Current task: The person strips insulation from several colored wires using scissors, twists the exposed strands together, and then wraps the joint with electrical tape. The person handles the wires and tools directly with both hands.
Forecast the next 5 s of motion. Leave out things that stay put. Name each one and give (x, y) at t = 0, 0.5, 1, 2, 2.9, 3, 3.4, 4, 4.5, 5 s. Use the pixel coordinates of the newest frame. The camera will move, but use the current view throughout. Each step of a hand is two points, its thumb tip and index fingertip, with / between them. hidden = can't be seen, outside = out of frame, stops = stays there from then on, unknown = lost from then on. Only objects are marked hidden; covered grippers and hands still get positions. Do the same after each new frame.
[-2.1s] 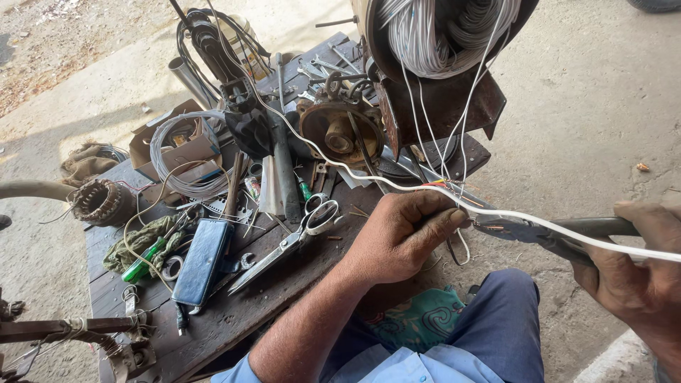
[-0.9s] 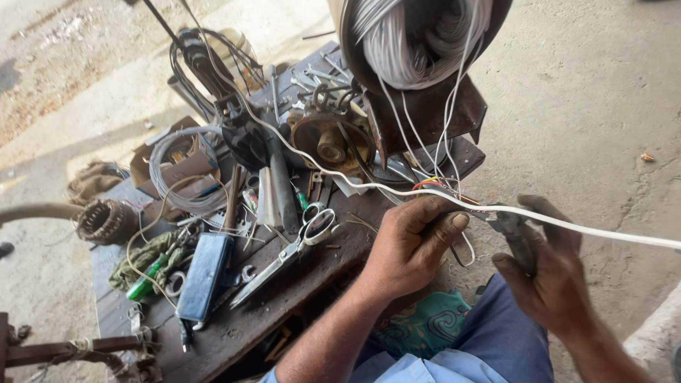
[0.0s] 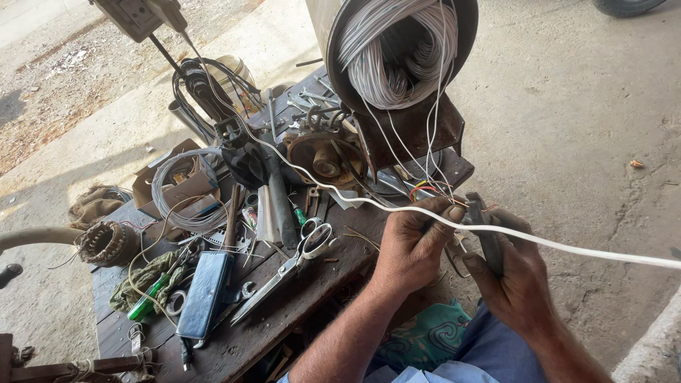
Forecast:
dark-handled pliers: (484, 232) (485, 233) (485, 237) (516, 226) (524, 227) (519, 233) (491, 213) (485, 206) (477, 209) (520, 245)
cable with red, yellow and blue wires: (426, 194) (425, 194) (420, 197) (414, 198) (417, 211) (414, 214) (426, 209) (430, 208) stops
left hand: (459, 214)/(467, 212) (461, 215)/(465, 216) (461, 221)/(462, 218) (448, 231)/(443, 203) (433, 215)/(429, 197) (435, 216)/(433, 197) (450, 207)/(448, 190) (444, 209)/(445, 189) (432, 208)/(436, 194) (437, 218)/(421, 191)
right hand: (466, 257)/(476, 220) (465, 251)/(481, 228) (473, 262)/(472, 244) (505, 252)/(493, 258) (501, 250)/(521, 211) (494, 257)/(516, 218) (477, 253)/(504, 215) (474, 238)/(495, 208) (482, 245)/(469, 241) (493, 265)/(513, 232)

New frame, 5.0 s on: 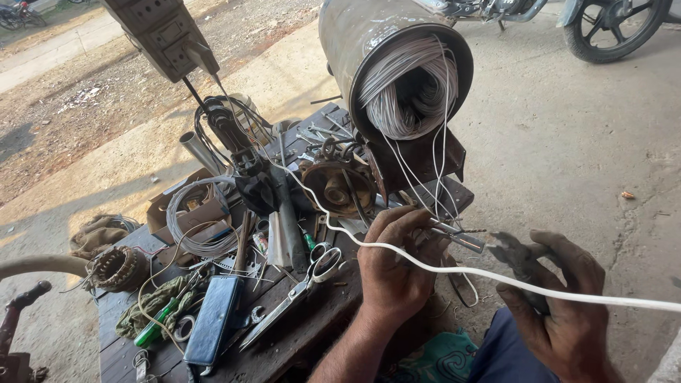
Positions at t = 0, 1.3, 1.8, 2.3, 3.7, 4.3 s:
dark-handled pliers: (524, 266) (479, 247) (543, 223) (434, 288) (515, 252) (520, 294)
cable with red, yellow and blue wires: (438, 230) (431, 229) (432, 226) (411, 237) (437, 225) (438, 224)
left hand: (444, 240)/(428, 214) (448, 232)/(445, 215) (440, 234)/(423, 206) (430, 239)/(413, 225) (409, 242)/(430, 227) (419, 245)/(433, 223)
right hand: (499, 286)/(516, 253) (461, 265)/(484, 246) (520, 254)/(512, 261) (425, 301)/(430, 277) (542, 289)/(539, 246) (553, 308)/(527, 312)

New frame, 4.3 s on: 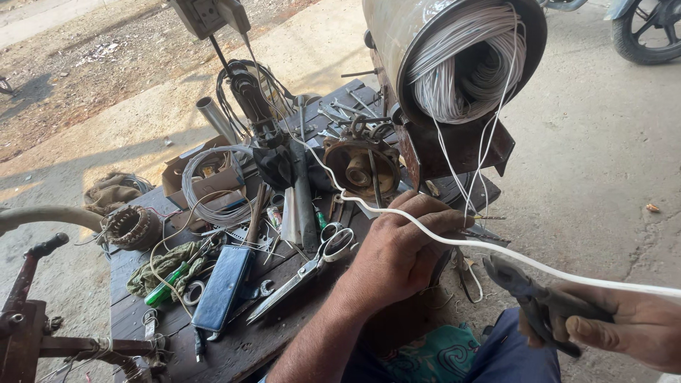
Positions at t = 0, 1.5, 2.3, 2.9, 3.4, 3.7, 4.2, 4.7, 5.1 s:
dark-handled pliers: (534, 298) (569, 224) (578, 246) (551, 257) (531, 278) (473, 272) hidden hidden hidden
cable with red, yellow and blue wires: (466, 218) (439, 224) (438, 230) (451, 226) (449, 226) (444, 225) (433, 230) (430, 221) (435, 219)
white motor lead wires: (477, 165) (477, 165) (477, 165) (477, 165) (477, 165) (477, 165) (477, 165) (477, 165) (441, 150)
left hand: (442, 238)/(462, 217) (464, 232)/(468, 224) (468, 245)/(466, 225) (466, 238)/(462, 235) (461, 238)/(460, 232) (435, 231)/(426, 193) (430, 241)/(344, 185) (454, 221)/(442, 207) (431, 208)/(428, 188)
right hand: (569, 317)/(538, 317) (628, 222)/(621, 193) (586, 282)/(580, 284) (579, 295)/(568, 267) (565, 296)/(563, 299) (480, 300)/(491, 296) (417, 253)/(407, 235) (540, 186)/(545, 170) (462, 175)/(438, 154)

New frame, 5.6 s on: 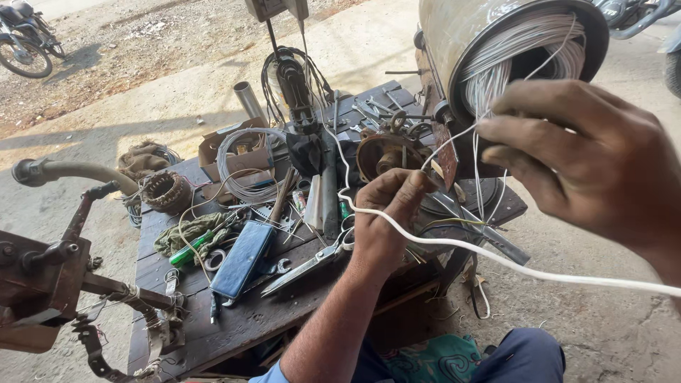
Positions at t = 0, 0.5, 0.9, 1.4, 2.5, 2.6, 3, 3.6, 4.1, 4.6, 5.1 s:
cable with red, yellow and blue wires: (442, 222) (461, 212) (448, 219) (449, 217) (446, 223) (445, 224) (443, 224) (446, 226) (437, 225) (448, 242) (451, 246)
white motor lead wires: (473, 130) (503, 156) (489, 154) (485, 156) (486, 166) (485, 166) (486, 166) (489, 164) (483, 160) (483, 186) (483, 186)
left hand: (427, 179)/(437, 182) (478, 235)/(466, 211) (471, 233)/(449, 206) (460, 238)/(458, 225) (439, 239)/(443, 226) (444, 241)/(443, 228) (444, 247)/(447, 236) (448, 250)/(454, 241) (441, 247)/(449, 233) (435, 281)/(432, 263) (349, 276)/(348, 272)
right hand: (492, 163)/(490, 139) (519, 259)/(487, 215) (511, 220)/(477, 205) (502, 217)/(473, 202) (517, 268)/(496, 242) (518, 268)/(490, 242) (512, 251)/(483, 231) (508, 229)/(498, 221) (511, 240)/(508, 234) (552, 228)/(558, 219) (542, 282)/(560, 281)

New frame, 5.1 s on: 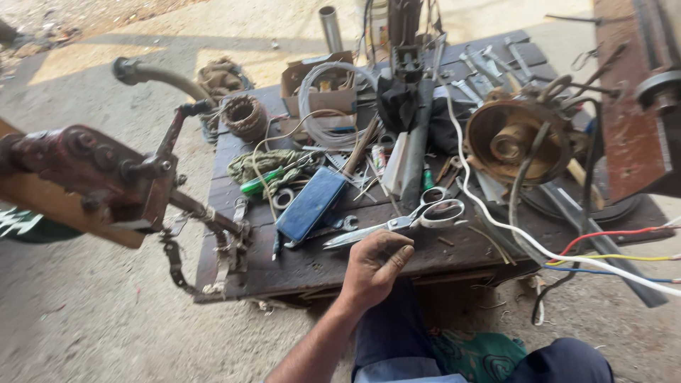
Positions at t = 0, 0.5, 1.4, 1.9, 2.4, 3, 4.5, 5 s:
black electrical tape roll: (282, 198) (282, 198) (282, 198) (295, 196) (307, 194) (538, 327) (544, 334) (534, 344)
left hand: (412, 250)/(412, 245) (369, 229)/(367, 225) (400, 152)/(400, 150) (305, 189)/(292, 182) (322, 182)/(317, 176) (503, 342)/(495, 309) (507, 334)/(511, 325) (503, 334)/(502, 330)
right hand: (628, 313)/(653, 320) (587, 320)/(606, 326) (578, 311)/(590, 316) (566, 301)/(575, 306) (552, 331)/(560, 332) (555, 346)/(559, 316) (546, 333)/(542, 313) (531, 339)/(525, 322)

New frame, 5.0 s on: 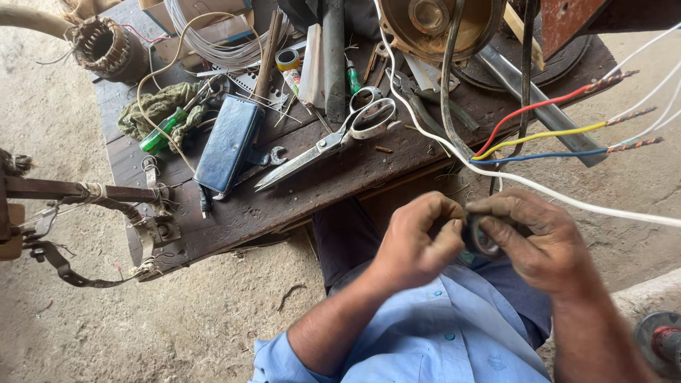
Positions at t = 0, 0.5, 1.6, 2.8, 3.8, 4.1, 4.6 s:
cable with red, yellow and blue wires: (492, 150) (492, 150) (528, 94) (467, 94) (475, 98) (466, 88) (467, 96)
black electrical tape roll: (482, 235) (628, 190) (659, 142) (542, 126) (547, 121) (537, 152) (534, 167)
white motor lead wires: (654, 77) (654, 77) outside outside stops
left hand: (458, 228)/(456, 224) (552, 256)/(578, 212) outside (523, 150)/(534, 95) (520, 166)/(525, 149) (502, 157)/(518, 134) (497, 163)/(518, 136)
right hand: (484, 225)/(478, 211) (641, 174)/(625, 161) (658, 125)/(633, 122) (562, 114)/(555, 91) (545, 114)/(569, 72) (563, 129)/(534, 113) (559, 171)/(548, 128)

